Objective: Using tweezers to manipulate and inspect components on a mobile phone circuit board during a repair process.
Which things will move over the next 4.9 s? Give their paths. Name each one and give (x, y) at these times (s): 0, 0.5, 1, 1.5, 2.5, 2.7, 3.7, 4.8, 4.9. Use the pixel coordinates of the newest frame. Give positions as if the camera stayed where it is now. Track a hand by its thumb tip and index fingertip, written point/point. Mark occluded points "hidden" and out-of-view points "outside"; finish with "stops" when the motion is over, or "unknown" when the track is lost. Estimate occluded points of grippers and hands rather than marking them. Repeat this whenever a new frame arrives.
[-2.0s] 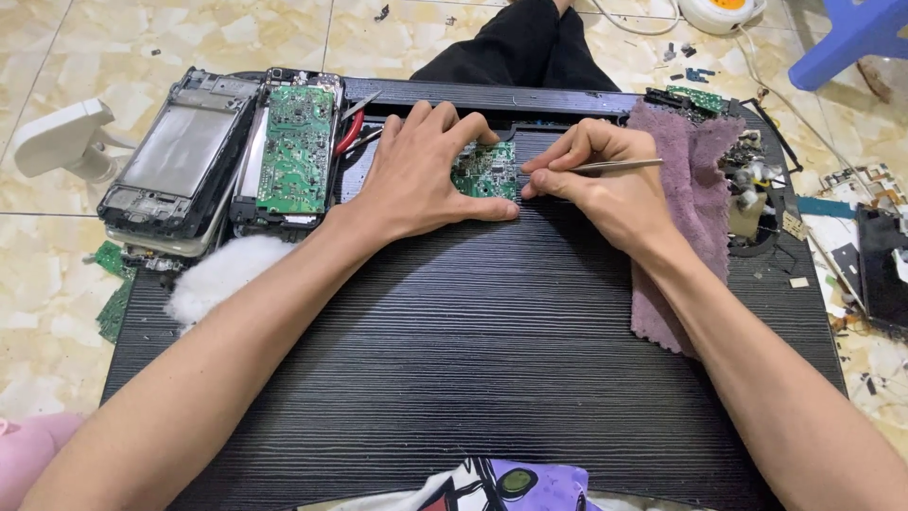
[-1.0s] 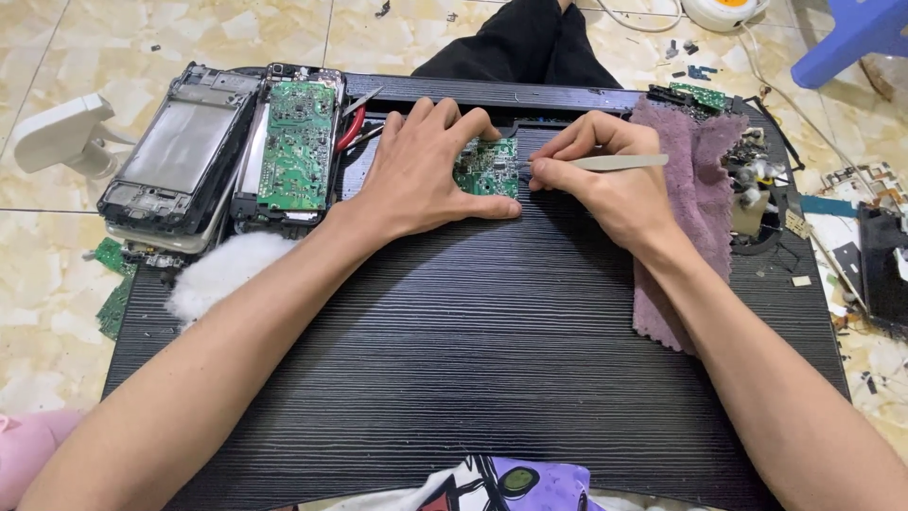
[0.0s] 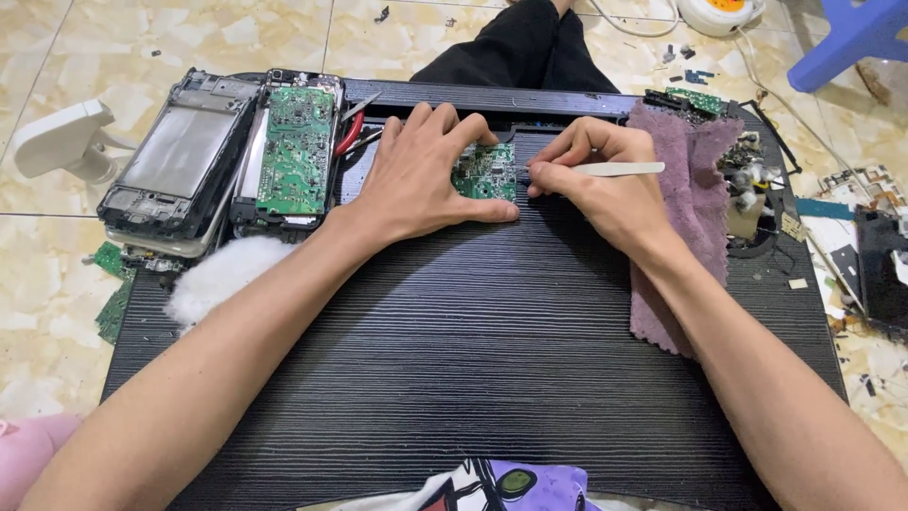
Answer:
right hand: (532, 174)/(554, 177) (536, 166)/(554, 170) (544, 163)/(561, 171) (539, 161)/(564, 170) stops

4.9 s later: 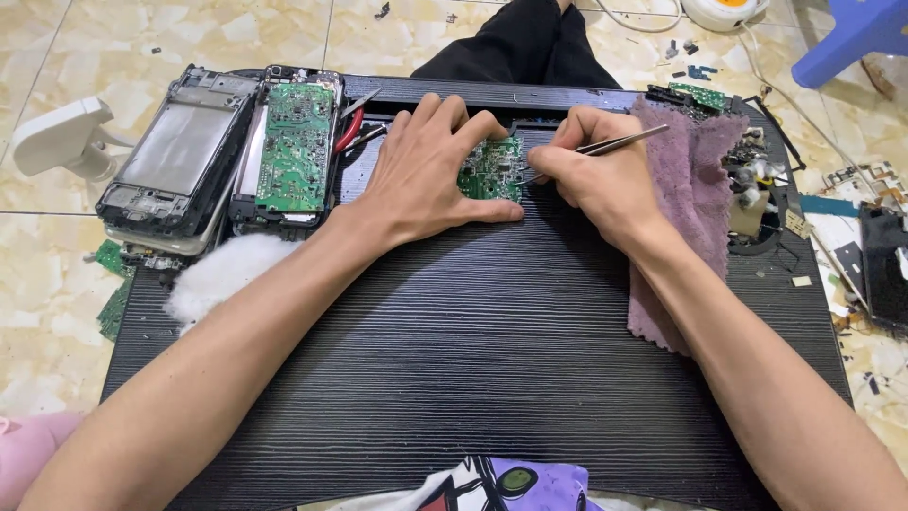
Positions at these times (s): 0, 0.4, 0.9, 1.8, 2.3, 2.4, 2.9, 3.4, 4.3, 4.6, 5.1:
right hand: (535, 156)/(563, 166) (537, 156)/(558, 169) (551, 136)/(575, 147) (547, 155)/(567, 139) (545, 153)/(570, 135) (541, 156)/(567, 138) (540, 158)/(571, 140) (547, 160)/(563, 145) (539, 165)/(570, 154) stops

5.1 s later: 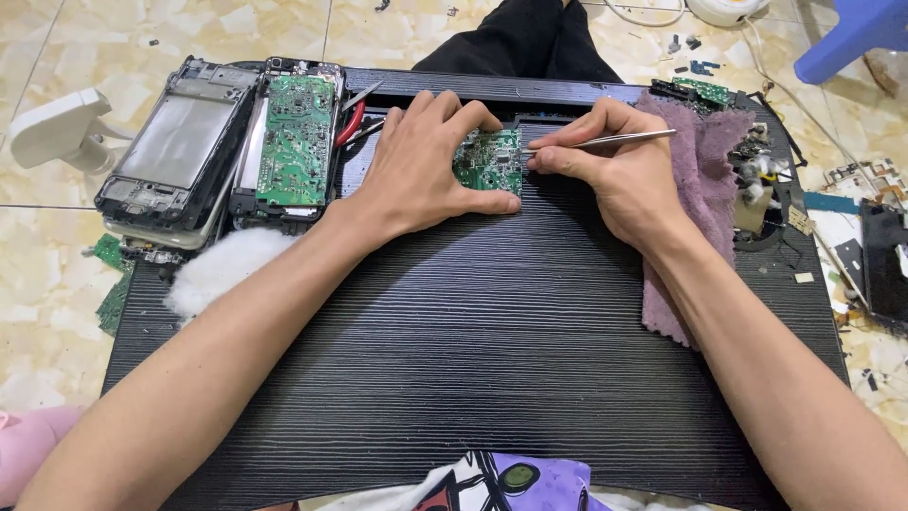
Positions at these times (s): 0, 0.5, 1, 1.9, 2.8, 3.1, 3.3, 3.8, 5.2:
right hand: (545, 159)/(578, 148) (540, 162)/(576, 151) (535, 164)/(568, 153) (535, 159)/(565, 153) (535, 157)/(564, 154) (535, 157)/(563, 153) (531, 161)/(561, 142) (532, 164)/(571, 162) (544, 166)/(581, 160)

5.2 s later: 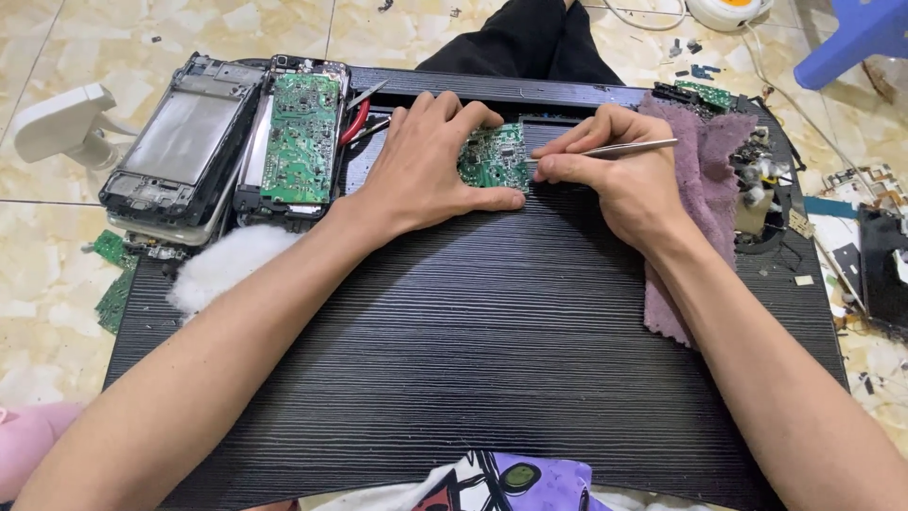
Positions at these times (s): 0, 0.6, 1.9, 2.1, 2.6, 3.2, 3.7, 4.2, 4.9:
metal tweezers: (600, 150) (592, 158) (595, 151) (595, 150) (584, 166) (576, 172) stops
left hand: (522, 205)/(494, 124) (522, 209)/(491, 127) (522, 211)/(496, 131) (522, 211)/(495, 129) (533, 198)/(491, 133) (528, 189)/(483, 139) stops
right hand: (547, 167)/(585, 161) (543, 179)/(580, 169) (542, 156)/(548, 150) (549, 163)/(552, 146) (538, 164)/(542, 157) (544, 167)/(541, 159) (542, 167)/(544, 164) (542, 167)/(539, 162) (535, 160)/(537, 160)

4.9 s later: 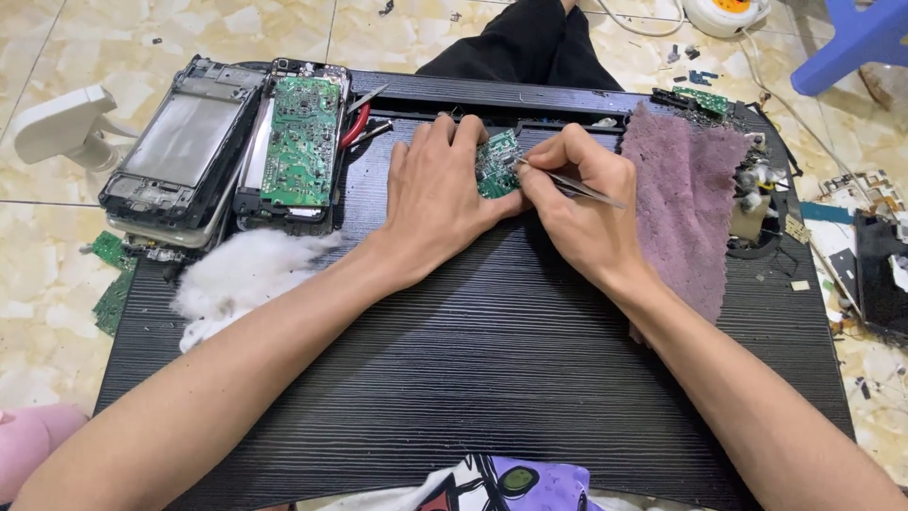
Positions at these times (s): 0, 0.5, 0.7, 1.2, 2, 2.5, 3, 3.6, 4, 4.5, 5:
metal tweezers: (570, 183) (567, 182) (572, 175) (577, 178) (575, 176) (573, 171) (571, 175) (572, 172) (573, 177) (588, 146) (597, 143)
right hand: (534, 165)/(535, 166) (536, 167)/(537, 166) (537, 166)/(541, 163) (539, 166)/(542, 164) (534, 169)/(542, 166) (534, 165)/(545, 162) (534, 164)/(543, 161) (533, 160)/(543, 158) (528, 157)/(534, 156) (537, 147)/(553, 145) (546, 144)/(565, 140)

